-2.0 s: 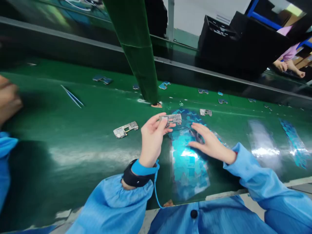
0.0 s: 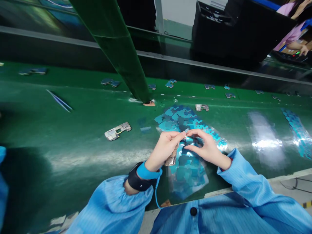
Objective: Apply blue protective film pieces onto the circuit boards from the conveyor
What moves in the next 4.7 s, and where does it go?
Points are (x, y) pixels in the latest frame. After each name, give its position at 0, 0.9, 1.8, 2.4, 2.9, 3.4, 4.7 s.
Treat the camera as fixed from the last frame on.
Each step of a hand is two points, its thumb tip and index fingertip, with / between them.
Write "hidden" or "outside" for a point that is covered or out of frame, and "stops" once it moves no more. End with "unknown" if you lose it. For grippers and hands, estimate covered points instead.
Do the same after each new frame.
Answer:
circuit board with silver shields: (171, 157) (169, 167) (177, 148) (194, 134) (194, 139) stops
blue protective film piece: (188, 139) (193, 142) (193, 133) (195, 137) (194, 140) stops
left hand: (187, 132)/(182, 145) (186, 140)/(186, 143) (178, 131)/(183, 136) (190, 135)/(189, 131) (189, 144)/(193, 132) stops
right hand: (184, 148)/(187, 137) (194, 140)/(196, 141) (205, 133)/(204, 135) (206, 134)/(207, 135) (204, 138)/(205, 136) stops

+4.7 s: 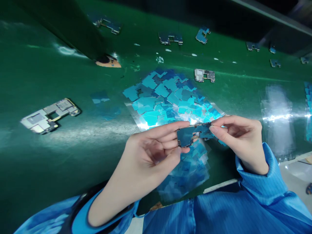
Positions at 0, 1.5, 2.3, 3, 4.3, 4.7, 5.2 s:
circuit board with silver shields: (194, 135) (195, 132) (192, 133) (186, 133) hidden (219, 55) (219, 55)
blue protective film piece: (194, 135) (195, 132) (192, 133) (186, 133) hidden (219, 55) (219, 55)
left hand: (189, 147)/(193, 124) (189, 147)/(192, 123) (189, 141)/(191, 123) (189, 138)/(187, 123) (151, 114)/(159, 103) (140, 109)/(144, 102) (183, 132)/(182, 144)

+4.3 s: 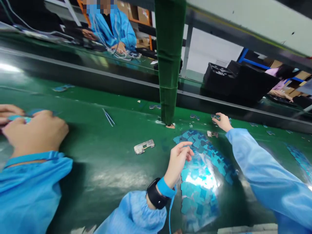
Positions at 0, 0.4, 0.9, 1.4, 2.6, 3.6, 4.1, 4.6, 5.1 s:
circuit board with silver shields: (213, 134) (213, 134) (213, 134) (213, 134) (213, 134) (216, 136) (219, 130) (204, 150) (210, 160)
blue protective film piece: hidden hidden (205, 164) (205, 158) (230, 174) (230, 160) (230, 160) (231, 161) (211, 162)
left hand: (190, 147)/(192, 144) (187, 145)/(187, 142) (203, 156)/(202, 165) (204, 157)/(204, 159) (230, 175)/(228, 193) (213, 136)/(212, 131) (216, 134)/(217, 131) (204, 153)/(200, 149) (204, 160)/(205, 155)

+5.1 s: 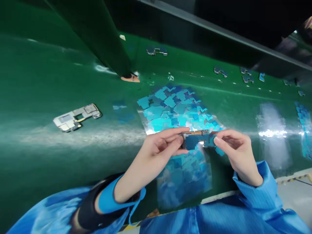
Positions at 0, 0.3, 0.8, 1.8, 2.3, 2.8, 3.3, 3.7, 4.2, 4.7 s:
circuit board with silver shields: (199, 138) (199, 141) (198, 141) (197, 141) (197, 141) (197, 141) (195, 141) (195, 141) (195, 142) (197, 153)
blue protective film piece: (200, 140) (200, 142) (199, 142) (199, 142) (198, 141) (197, 142) (194, 141) (194, 142) (194, 143) (196, 152)
left hand: (188, 141)/(192, 129) (191, 151)/(196, 131) (191, 152)/(196, 131) (190, 150)/(195, 131) (191, 149)/(195, 132) (193, 148)/(192, 133) (191, 148)/(190, 133) (192, 147)/(190, 133) (193, 148)/(190, 134) (197, 164)/(194, 164)
right hand: (213, 141)/(214, 139) (211, 141)/(213, 139) (210, 141)/(212, 139) (209, 140)/(211, 139) (208, 139)/(211, 139) (208, 140)/(210, 140) (207, 140)/(209, 139) (208, 141)/(210, 136) (209, 139)/(211, 131) (204, 144)/(201, 139)

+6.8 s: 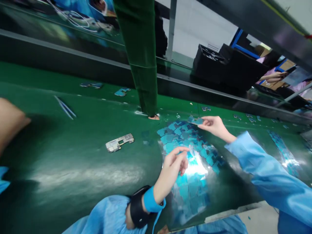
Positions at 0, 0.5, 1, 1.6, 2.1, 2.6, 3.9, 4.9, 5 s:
circuit board with silver shields: (196, 121) (212, 116) stops
circuit board with silver shields: (120, 142) (120, 142) (120, 142) (120, 142) (120, 142) (120, 142) (120, 143) (192, 154) (194, 152)
blue protective film piece: (196, 121) (212, 116) stops
blue protective film piece: hidden hidden hidden (192, 155) (198, 154) (196, 160) (198, 152) (201, 154) (197, 157)
left hand: (189, 152)/(190, 152) (174, 142)/(176, 144) (180, 141)/(180, 148) (195, 154)/(190, 153) (189, 146)/(192, 151) (187, 153)/(189, 156) (129, 143)/(127, 139) (193, 153)/(190, 149) (192, 152)/(191, 149)
right hand: (197, 127)/(200, 121) (193, 142)/(192, 125) (193, 168)/(188, 158) (197, 161)/(195, 151) (198, 164)/(195, 164) (201, 161)/(199, 160) (208, 157)/(208, 156) (209, 154)/(210, 154) (207, 155)/(208, 155)

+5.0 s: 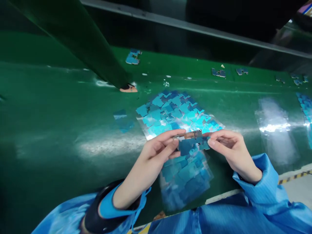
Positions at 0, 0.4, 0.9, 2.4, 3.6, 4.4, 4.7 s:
circuit board with silver shields: (188, 138) (191, 144) (192, 145) (191, 144) (191, 143) (188, 144) (188, 145)
left hand: (184, 140)/(186, 131) (183, 154)/(191, 134) (187, 157)/(194, 136) (187, 156)/(193, 135) (187, 151)/(191, 136) (187, 148)/(187, 138) (188, 149)/(186, 137)
right hand: (208, 142)/(210, 141) (205, 143)/(207, 141) (207, 144)/(208, 142) (206, 142)/(208, 141) (205, 142)/(206, 141) (202, 144)/(203, 142) (206, 139)/(207, 135)

